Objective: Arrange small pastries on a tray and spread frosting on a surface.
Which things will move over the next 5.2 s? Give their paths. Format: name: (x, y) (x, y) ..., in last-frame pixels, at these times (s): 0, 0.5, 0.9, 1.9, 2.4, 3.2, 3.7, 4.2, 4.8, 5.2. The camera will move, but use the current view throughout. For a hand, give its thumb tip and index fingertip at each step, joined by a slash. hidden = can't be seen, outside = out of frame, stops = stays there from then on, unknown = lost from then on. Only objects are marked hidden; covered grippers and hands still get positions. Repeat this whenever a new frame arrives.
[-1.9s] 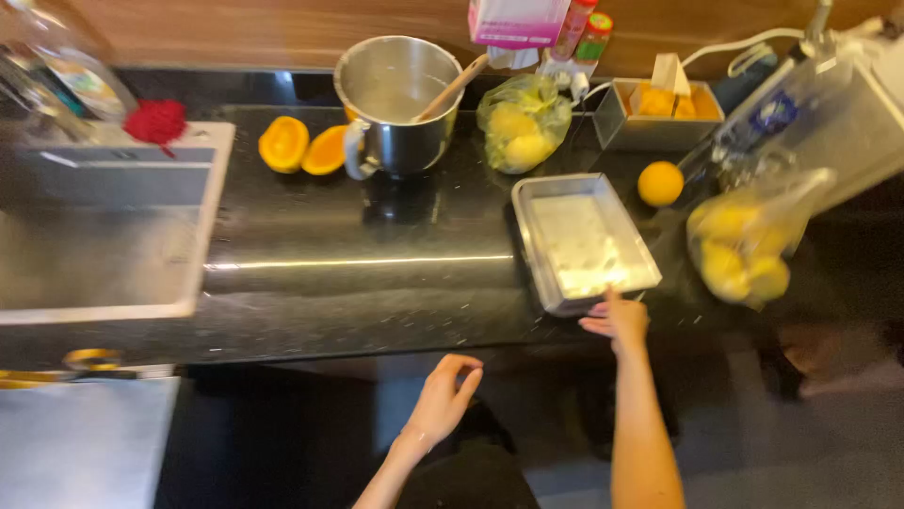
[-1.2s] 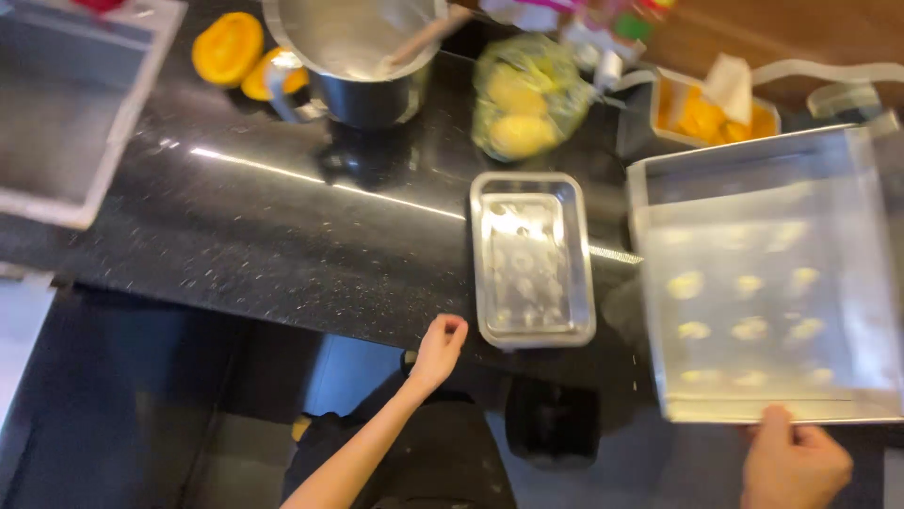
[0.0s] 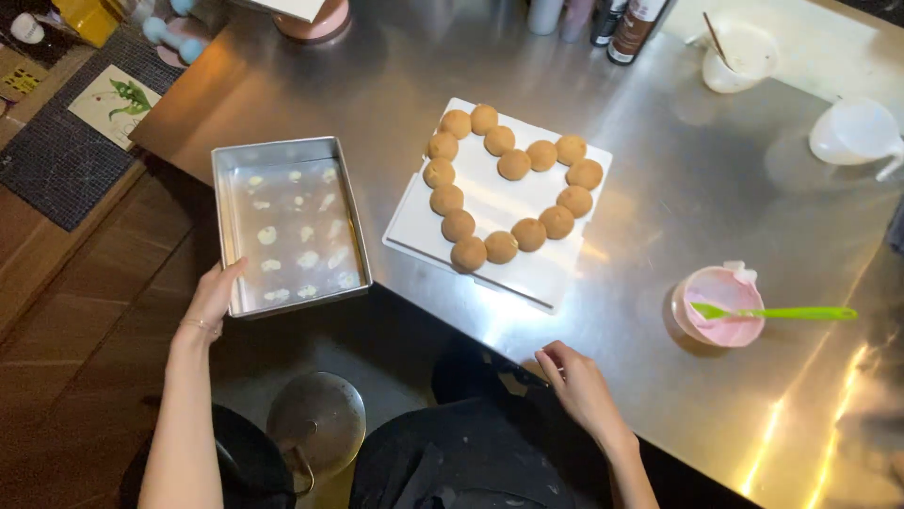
deep rectangular metal baking pan: (291, 226) (296, 157) (304, 132) (326, 135) stops
round golden pastry: (469, 254) (469, 254) (469, 254) (484, 269) (323, 181) (312, 192) (308, 189) stops
round golden pastry: (500, 247) (500, 247) (500, 247) (508, 252) (364, 160) (348, 182) (341, 177) (334, 171) stops
round golden pastry: (458, 226) (458, 226) (458, 226) (458, 226) (458, 226) (458, 226) (447, 201) (467, 247) (308, 145) (309, 150)
round golden pastry: (446, 199) (446, 199) (446, 199) (446, 199) (446, 199) (446, 199) (453, 200) (458, 200) (333, 126) (327, 139)
left hand: (242, 260)/(250, 258) (243, 169)/(240, 170) (271, 142)/(264, 127) (473, 285)/(491, 249) (318, 199)/(335, 169) (302, 214)/(325, 186) (360, 177)/(362, 161) (477, 231)/(484, 233) (323, 129)/(346, 118) (333, 141)/(347, 144)
right hand: (539, 355)/(542, 356) (477, 255)/(486, 258) (477, 298)/(492, 285) (519, 269)/(510, 240) (368, 182)/(362, 150) (345, 194)/(343, 170) (436, 201)/(455, 181) (456, 261)/(479, 231) (300, 161)/(324, 139) (306, 169)/(331, 150)

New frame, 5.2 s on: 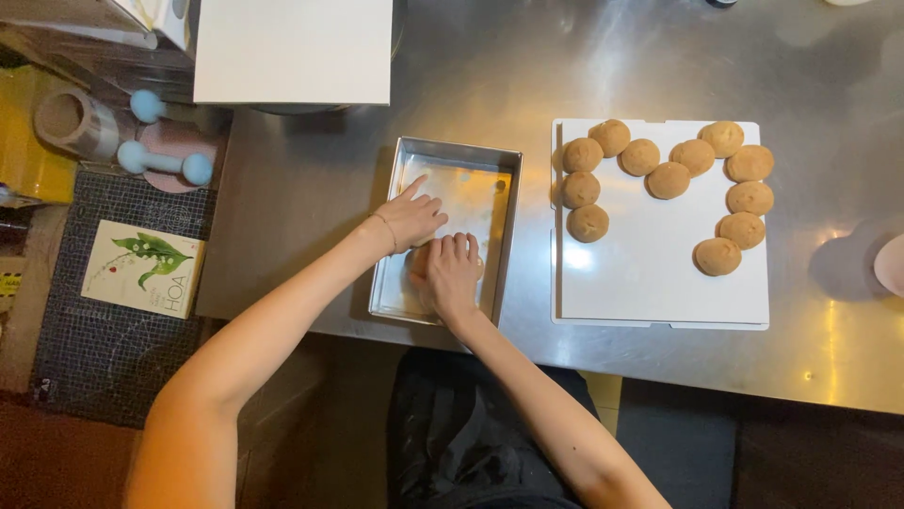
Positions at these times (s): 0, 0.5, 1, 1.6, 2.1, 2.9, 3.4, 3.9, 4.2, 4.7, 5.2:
round golden pastry: (421, 262) (438, 286) stops
round golden pastry: (411, 226) (436, 236) (433, 252) stops
round golden pastry: (716, 256) (716, 256) (737, 280) (510, 255) (494, 249) (476, 257) stops
round golden pastry: (588, 223) (588, 223) (588, 223) (588, 223) (588, 223) (572, 247) (455, 210) (421, 219) stops
round golden pastry: (740, 230) (740, 230) (740, 230) (740, 230) (740, 230) (719, 261) (560, 242) (492, 224) (493, 218) (497, 225) (497, 225)
left hand: (419, 226)/(435, 223) (421, 233)/(441, 217) (453, 301)/(443, 277) (434, 292)/(425, 273) (443, 284)/(434, 263) (584, 254)/(556, 228) (469, 226)/(447, 188) (440, 234)/(427, 200) (456, 217)/(442, 192) (574, 240)/(552, 199) (576, 245)/(545, 204)
right hand: (415, 276)/(438, 247) (523, 258)/(525, 229) (703, 279)/(772, 271) (499, 272)/(518, 237) (475, 256)/(501, 224) (692, 262)/(749, 245) (546, 261)/(569, 220) (488, 225)/(501, 209) (495, 213)/(514, 187) (710, 255)/(752, 246) (747, 264)/(794, 251)

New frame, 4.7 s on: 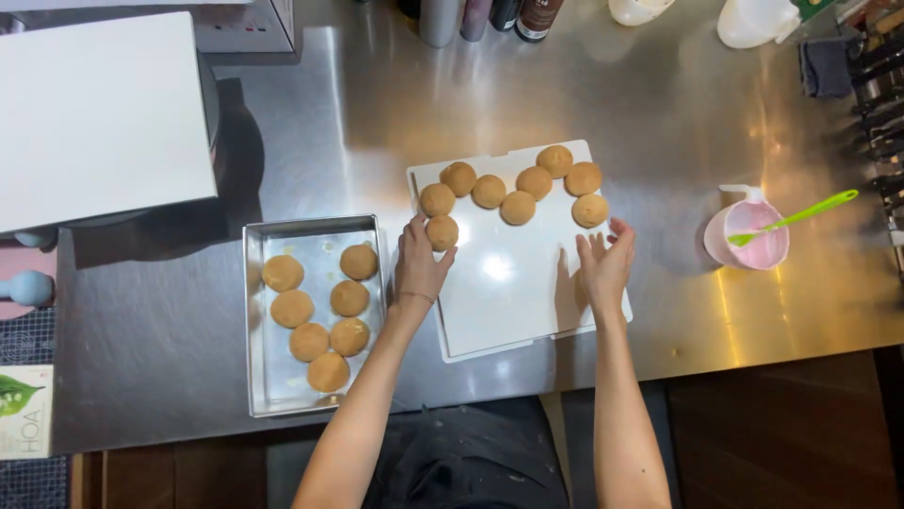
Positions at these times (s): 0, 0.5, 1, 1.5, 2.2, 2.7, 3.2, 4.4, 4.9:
round golden pastry: (441, 232) (441, 232) (454, 240) (315, 240) (329, 261) (323, 272) (319, 294) stops
round golden pastry: (590, 211) (590, 211) (605, 215) (401, 252) (321, 226) (318, 227) (327, 254) stops
left hand: (455, 250)/(424, 217) (459, 255)/(419, 223) (464, 249)/(432, 224) (336, 250)/(307, 222) (345, 271)/(334, 229) (340, 299)/(325, 250) (323, 298)/(294, 254) (453, 233)/(424, 222) unknown
right hand: (581, 237)/(614, 221) (614, 237)/(650, 217) (578, 219)/(615, 193) (399, 267)/(414, 230) (334, 234)/(354, 202) (325, 239)/(345, 204) (336, 251)/(374, 202) (653, 481)/(638, 449) (684, 409)/(687, 386)

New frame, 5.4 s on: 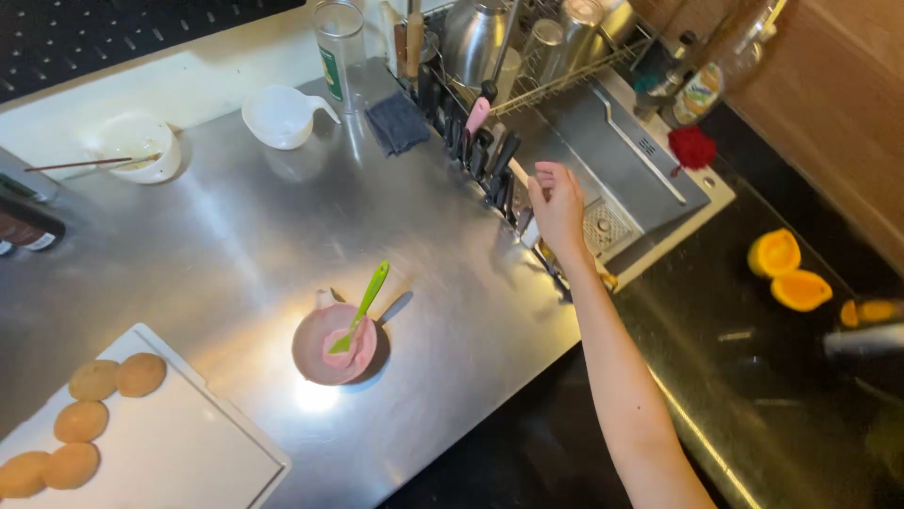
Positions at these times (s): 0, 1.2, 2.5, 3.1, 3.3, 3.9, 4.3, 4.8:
metal offset spatula with wooden handle: (520, 174) (556, 60) outside outside (342, 458) (403, 434) (358, 319) (350, 352)
left hand: (78, 486)/(119, 454) (361, 324)/(346, 316) (109, 274)/(92, 225) (117, 299)/(105, 286) (115, 352)/(109, 340) (60, 508)/(75, 476) outside outside
right hand: (530, 181)/(539, 166) (643, 21)/(642, 5) outside (325, 502)/(282, 491) (379, 448)/(347, 429) (418, 416)/(437, 429) (375, 310)/(372, 299) (366, 322)/(365, 315)

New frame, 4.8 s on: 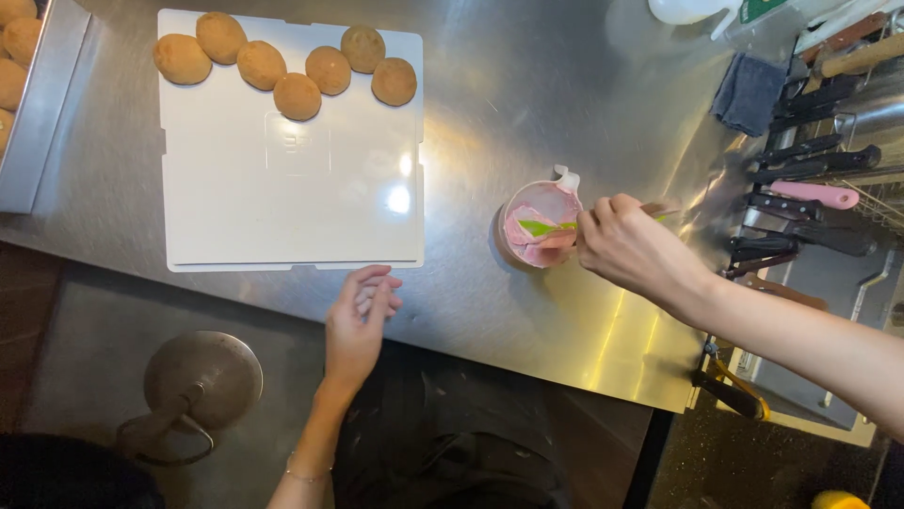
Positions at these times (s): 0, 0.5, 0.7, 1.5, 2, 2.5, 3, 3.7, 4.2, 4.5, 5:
white square cake board: (291, 144) (291, 144) (291, 144) (291, 144) (291, 144) (291, 144) (291, 144) (291, 144) (272, 173) (278, 171) (320, 199)
pink frosting cup with handle: (541, 223) (541, 223) (505, 225) (515, 208) (516, 212) (515, 216) (512, 211) (535, 243) stops
green silicone spatula: (558, 226) (558, 226) (558, 226) (564, 210) (573, 221) (564, 231) (549, 219) (590, 251) stops
metal offset spatula with wooden handle: (572, 239) (569, 228) (562, 225) (559, 227) (663, 235) (585, 210) (581, 205) (556, 262) (583, 310) (569, 320) (568, 293)
left hand: (379, 285)/(380, 270) (464, 254)/(517, 291) (458, 237)/(526, 275) (464, 207)/(517, 248) (470, 197)/(497, 239) (462, 196)/(493, 224) (445, 211)/(504, 218) (344, 248)/(379, 264) (180, 262)/(160, 238) (186, 275)/(153, 244) (273, 325)/(237, 297)
right hand: (619, 240)/(627, 235) (611, 219)/(608, 212) (603, 223)/(609, 222) (592, 233)/(595, 236) (632, 278)/(657, 270) (580, 235)/(593, 223) (578, 231)/(595, 207) (557, 273)/(581, 270) (585, 328)/(602, 329) (579, 335)/(594, 335) (578, 301)/(585, 299)

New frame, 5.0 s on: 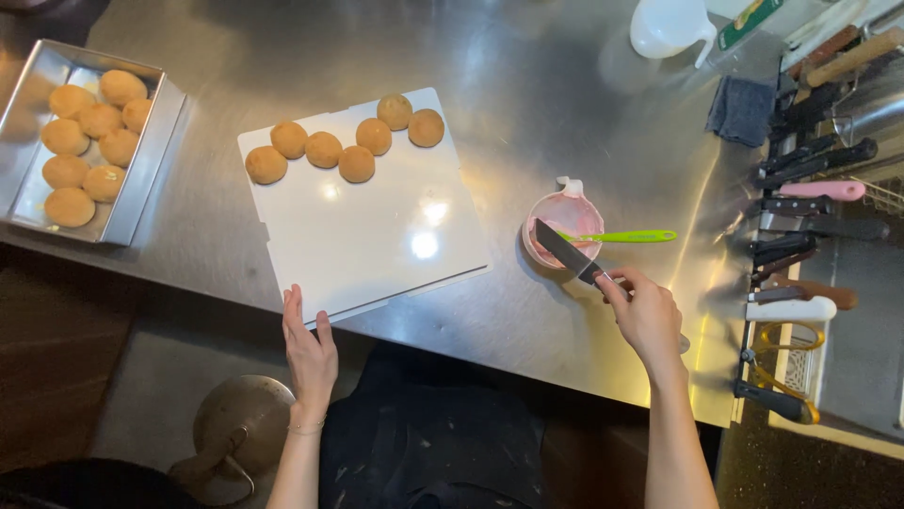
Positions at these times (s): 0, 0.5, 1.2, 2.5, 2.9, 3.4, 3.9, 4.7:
white square cake board: (362, 208) (373, 198) (379, 200) (357, 195) stops
pink frosting cup with handle: (562, 230) (562, 230) (562, 230) (562, 230) (562, 230) (563, 199) stops
metal offset spatula with wooden handle: (590, 273) (529, 261) (415, 237) (586, 300) (625, 315) (680, 179) (620, 194) (614, 195)
left hand: (322, 312)/(292, 286) (298, 294)/(282, 278) (266, 250)/(270, 243) (523, 255)/(579, 286) (501, 241)/(565, 256) (542, 247)/(503, 176) (563, 253)/(516, 166) (563, 252)/(518, 166)
right hand: (600, 278)/(608, 279) (533, 289)/(532, 260) (418, 270)/(419, 244) (593, 340)/(595, 312) (647, 348)/(642, 321) (697, 185)/(700, 170) (649, 184)/(648, 186) (647, 191)/(647, 194)

